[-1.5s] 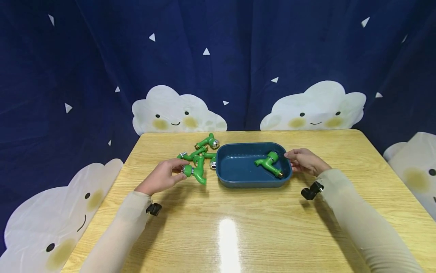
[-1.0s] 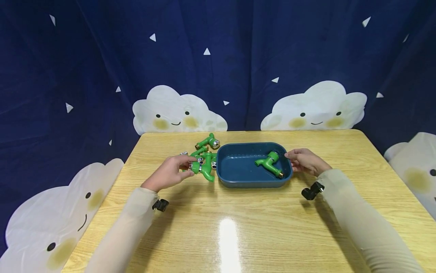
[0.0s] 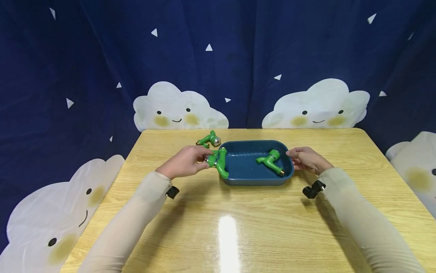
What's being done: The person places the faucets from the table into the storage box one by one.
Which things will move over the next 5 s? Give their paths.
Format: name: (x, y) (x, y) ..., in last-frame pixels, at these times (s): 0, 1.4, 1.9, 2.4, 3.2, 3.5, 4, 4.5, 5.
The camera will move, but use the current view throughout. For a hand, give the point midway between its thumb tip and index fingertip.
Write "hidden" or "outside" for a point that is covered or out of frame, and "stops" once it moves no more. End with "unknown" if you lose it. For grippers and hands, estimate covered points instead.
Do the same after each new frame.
green faucet with round chrome knob: (219, 162) (240, 157) (245, 156) (247, 156) (251, 159) (250, 160) (252, 163) stops
left hand: (214, 160) (236, 155) (241, 154) (242, 155) (247, 157) (247, 158) (247, 161) (245, 167) (244, 168)

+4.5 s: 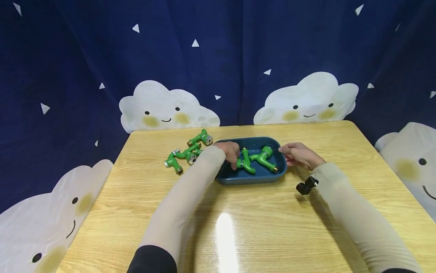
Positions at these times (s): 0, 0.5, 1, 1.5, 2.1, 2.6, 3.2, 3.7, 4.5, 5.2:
left hand: (238, 166) (237, 167) (240, 167) (241, 170) (238, 167) (240, 168) (239, 155) (227, 146) (209, 147) (186, 150)

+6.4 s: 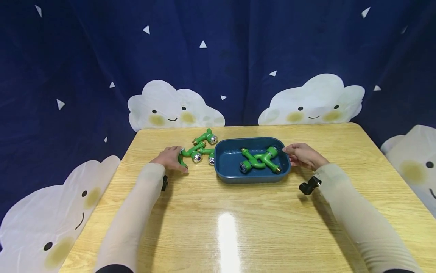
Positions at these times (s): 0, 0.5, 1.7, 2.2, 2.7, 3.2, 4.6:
green faucet with chrome lever: (181, 159) (181, 157) (178, 158) (178, 159) (180, 156) (188, 152) (216, 153)
left hand: (187, 159) (187, 159) (186, 158) (184, 157) (186, 153) (195, 150) (224, 152)

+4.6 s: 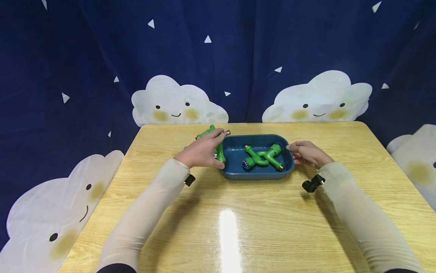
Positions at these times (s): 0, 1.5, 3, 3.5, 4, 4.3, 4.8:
green faucet with chrome lever: (220, 149) (233, 155) hidden hidden hidden hidden (231, 157)
left hand: (227, 149) (241, 155) (239, 158) (240, 159) (238, 158) (239, 157) (243, 152)

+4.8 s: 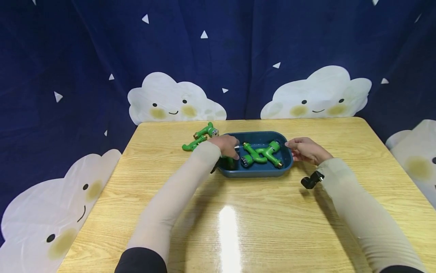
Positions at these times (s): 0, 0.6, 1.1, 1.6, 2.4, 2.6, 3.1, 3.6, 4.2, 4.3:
left hand: (241, 150) (220, 132) (210, 142) (215, 147) (219, 150) stops

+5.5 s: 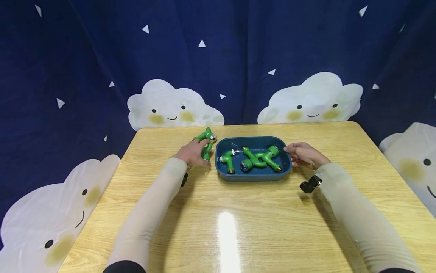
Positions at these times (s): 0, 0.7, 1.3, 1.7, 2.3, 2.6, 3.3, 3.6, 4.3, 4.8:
green faucet with round chrome knob: (206, 151) (199, 148) (208, 145) (226, 145) (235, 144) (236, 147) (248, 156) (255, 157) (264, 159) (264, 160)
left hand: (213, 152) (206, 148) (216, 145) (233, 146) (243, 145) (244, 148) (253, 157) (260, 159) (266, 161) (267, 161)

